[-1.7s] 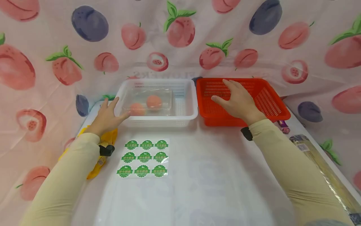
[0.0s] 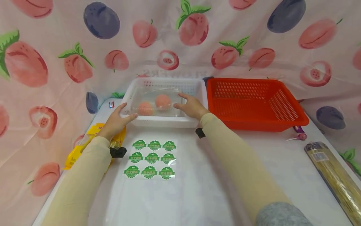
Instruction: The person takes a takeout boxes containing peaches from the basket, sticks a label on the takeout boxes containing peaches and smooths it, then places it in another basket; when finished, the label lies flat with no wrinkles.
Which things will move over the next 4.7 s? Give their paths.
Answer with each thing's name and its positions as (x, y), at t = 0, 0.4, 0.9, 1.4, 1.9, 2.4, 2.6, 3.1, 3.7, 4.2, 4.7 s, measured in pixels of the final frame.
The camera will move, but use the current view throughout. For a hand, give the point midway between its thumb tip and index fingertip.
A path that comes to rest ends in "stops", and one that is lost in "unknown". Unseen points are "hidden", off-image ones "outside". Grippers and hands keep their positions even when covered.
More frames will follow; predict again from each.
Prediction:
clear plastic takeout box with peaches: (157, 102) (157, 103) (160, 102) (166, 95) (176, 90) (188, 98) (198, 106) (218, 122) (228, 145) stops
right hand: (177, 99) (177, 100) (179, 98) (187, 92) (200, 89) (218, 100) (229, 109) (251, 126) (263, 148) (260, 151) (257, 147)

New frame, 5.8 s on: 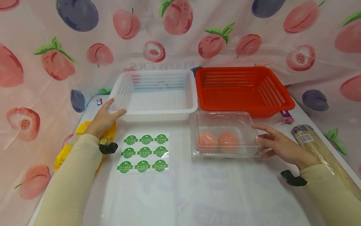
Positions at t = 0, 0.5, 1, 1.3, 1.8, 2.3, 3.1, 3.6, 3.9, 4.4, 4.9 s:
left hand: (121, 103) (120, 100) (124, 113) (125, 134) (130, 148) (133, 147) (136, 145) (133, 144) (134, 141) (135, 139) (139, 142)
right hand: (254, 133) (260, 127) (240, 123) (214, 129) (168, 158) (154, 165) (159, 161) (162, 161) unknown

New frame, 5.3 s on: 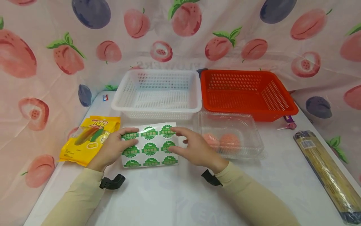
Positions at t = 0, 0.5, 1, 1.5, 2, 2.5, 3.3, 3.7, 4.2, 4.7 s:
white sheet of green labels: (150, 146) (153, 145) (155, 145) (156, 147) (156, 147) (153, 147) (156, 149) stops
round green label sticker: (168, 131) (174, 130) (175, 131) (176, 132) (184, 127) (211, 119) (227, 126) stops
left hand: (140, 135) (142, 134) (144, 134) (146, 135) (146, 135) (144, 135) (148, 136) (148, 137) (150, 136) (151, 135)
right hand: (170, 139) (179, 130) (180, 132) (180, 135) (186, 130) (213, 120) (228, 124) stops

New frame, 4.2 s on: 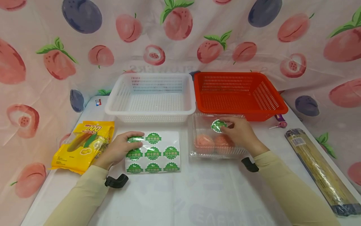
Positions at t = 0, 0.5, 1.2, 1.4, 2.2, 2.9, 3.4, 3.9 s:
left hand: (145, 139) (145, 138) (146, 138) (146, 138) (145, 139) (145, 134) (143, 134) (154, 131)
right hand: (221, 124) (220, 125) (220, 125) (218, 125) (215, 129) (214, 131) (220, 128) (236, 125)

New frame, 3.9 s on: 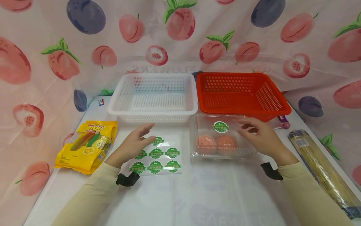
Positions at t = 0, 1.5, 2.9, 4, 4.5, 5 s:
clear plastic takeout box with peaches: (223, 136) (223, 137) (238, 127) (244, 88) (251, 77) (248, 86)
round green label sticker: (221, 127) (221, 128) (234, 116) (243, 78) (249, 69) (245, 78)
left hand: (156, 131) (200, 133) (207, 126) (216, 98) (212, 109) (212, 110)
right hand: (238, 126) (247, 134) (267, 122) (275, 83) (279, 73) (272, 81)

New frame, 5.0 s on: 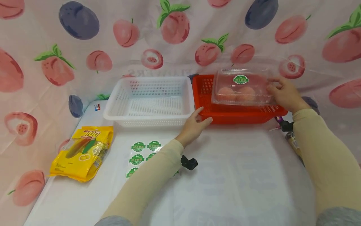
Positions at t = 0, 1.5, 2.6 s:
clear plastic takeout box with peaches: (244, 87) (233, 95) (233, 95)
round green label sticker: (241, 80) (231, 89) (230, 88)
right hand: (268, 82) (256, 95) (256, 94)

